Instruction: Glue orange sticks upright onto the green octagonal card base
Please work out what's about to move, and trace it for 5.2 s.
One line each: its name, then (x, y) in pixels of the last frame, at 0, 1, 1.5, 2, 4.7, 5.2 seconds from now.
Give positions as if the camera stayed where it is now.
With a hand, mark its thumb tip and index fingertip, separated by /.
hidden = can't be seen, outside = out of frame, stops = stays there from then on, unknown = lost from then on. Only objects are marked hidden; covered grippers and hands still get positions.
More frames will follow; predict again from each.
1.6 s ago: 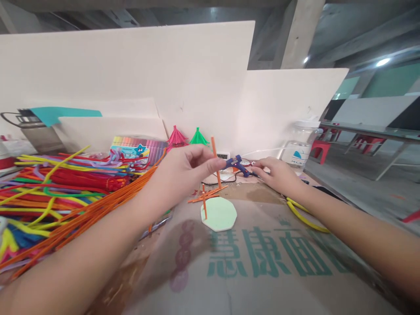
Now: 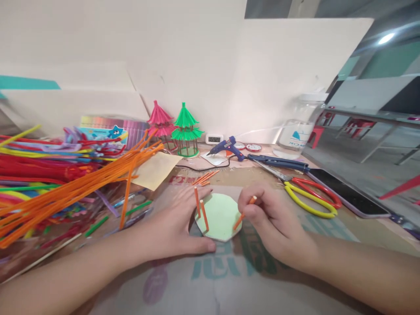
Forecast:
short orange stick: (243, 214) (232, 219) stops
left hand: (217, 249)/(218, 194) (219, 238)/(221, 212) (220, 239)/(220, 215) (219, 239)/(219, 214) (219, 232)/(217, 198) (216, 230)/(214, 199)
right hand: (242, 205)/(245, 214) (227, 212)/(233, 220) (224, 214)/(231, 222) (225, 216)/(232, 223) (235, 214)/(214, 206) (243, 193)/(230, 178)

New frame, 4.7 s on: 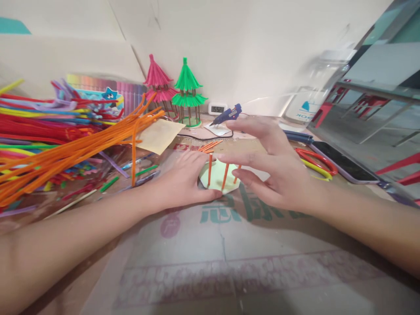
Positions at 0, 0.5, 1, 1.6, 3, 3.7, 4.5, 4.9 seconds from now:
blue hot glue gun: (229, 115) (229, 115) (229, 115) (229, 115) (229, 115) (229, 115) (230, 116) (231, 106)
short orange stick: (237, 173) (237, 173) (239, 166) (240, 167) (236, 172) (231, 164) (227, 160) (223, 163)
left hand: (220, 191)/(219, 164) (217, 190)/(216, 165) (219, 192)/(219, 159) (216, 188)/(220, 160) (241, 166)/(228, 168) (234, 156)/(219, 160) (229, 154)/(218, 158) (209, 138)/(204, 106)
right hand: (239, 171)/(220, 163) (248, 151)/(236, 138) (233, 166)/(234, 173) (232, 166)/(235, 174) (232, 193)/(224, 168) (234, 193)/(223, 163) (235, 125)/(239, 120) (233, 118)/(235, 115)

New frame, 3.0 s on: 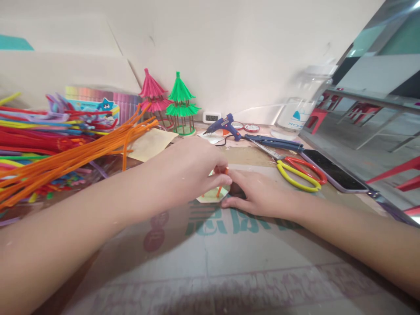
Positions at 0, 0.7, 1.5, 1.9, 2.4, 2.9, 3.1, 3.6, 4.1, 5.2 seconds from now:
blue hot glue gun: (224, 124) (224, 124) (223, 125) (224, 116) (271, 142) (239, 159) (243, 158) (276, 160) (277, 152) (269, 159)
short orange stick: (221, 184) (217, 176) (213, 171) (207, 176) (207, 176) (207, 176) hidden hidden hidden hidden
green octagonal card base: (213, 189) (209, 187) (208, 181) stops
left hand: (228, 177)/(216, 179) (221, 167)/(208, 170) (217, 165)/(208, 168) (193, 152)/(191, 119) (198, 153)/(203, 156) unknown
right hand: (220, 204)/(214, 178) (222, 204)/(213, 173) (229, 134)/(233, 129) (226, 127)/(228, 125) (254, 154)/(243, 166) (232, 176)/(223, 180) (235, 172)/(225, 180) (257, 172)/(247, 173) (258, 164)/(251, 167) (253, 170)/(246, 174)

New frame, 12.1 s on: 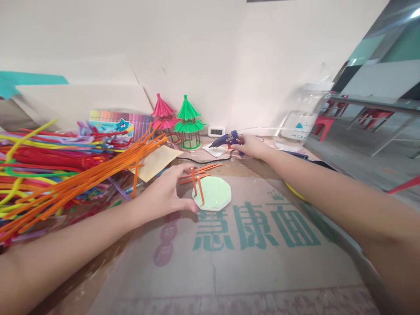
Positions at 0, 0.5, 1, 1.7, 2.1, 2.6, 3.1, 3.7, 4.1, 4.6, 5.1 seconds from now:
left hand: (202, 205)/(196, 170) (211, 215)/(212, 179) (212, 218)/(215, 179) (212, 217)/(215, 179) stops
right hand: (232, 147)/(234, 144) (239, 203)/(225, 204) (230, 216)/(216, 216) (235, 211)/(221, 216) (242, 204)/(229, 211) (244, 201)/(231, 209) (251, 205)/(241, 212) (246, 217)/(234, 229) (245, 217)/(233, 226) (236, 210)/(221, 214) (237, 211)/(228, 217)

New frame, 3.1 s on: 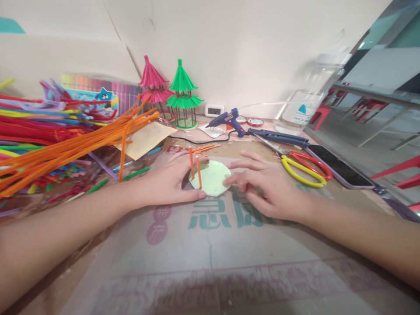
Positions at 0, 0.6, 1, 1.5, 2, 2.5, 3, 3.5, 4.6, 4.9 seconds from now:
left hand: (205, 196)/(210, 161) (205, 195)/(210, 162) (206, 196)/(209, 161) (206, 196)/(212, 163) (206, 195)/(212, 163) (205, 193)/(212, 165) (206, 194)/(211, 163) (205, 193)/(212, 164) (201, 183)/(204, 155) (180, 149)/(180, 153)
right hand: (248, 186)/(237, 192) (242, 197)/(230, 208) (241, 197)/(229, 205) (232, 191)/(216, 195) (234, 191)/(224, 197) (234, 192)/(224, 198) (228, 191)/(227, 194) (231, 193)/(222, 190) (240, 183)/(239, 199) (253, 147)/(255, 159)

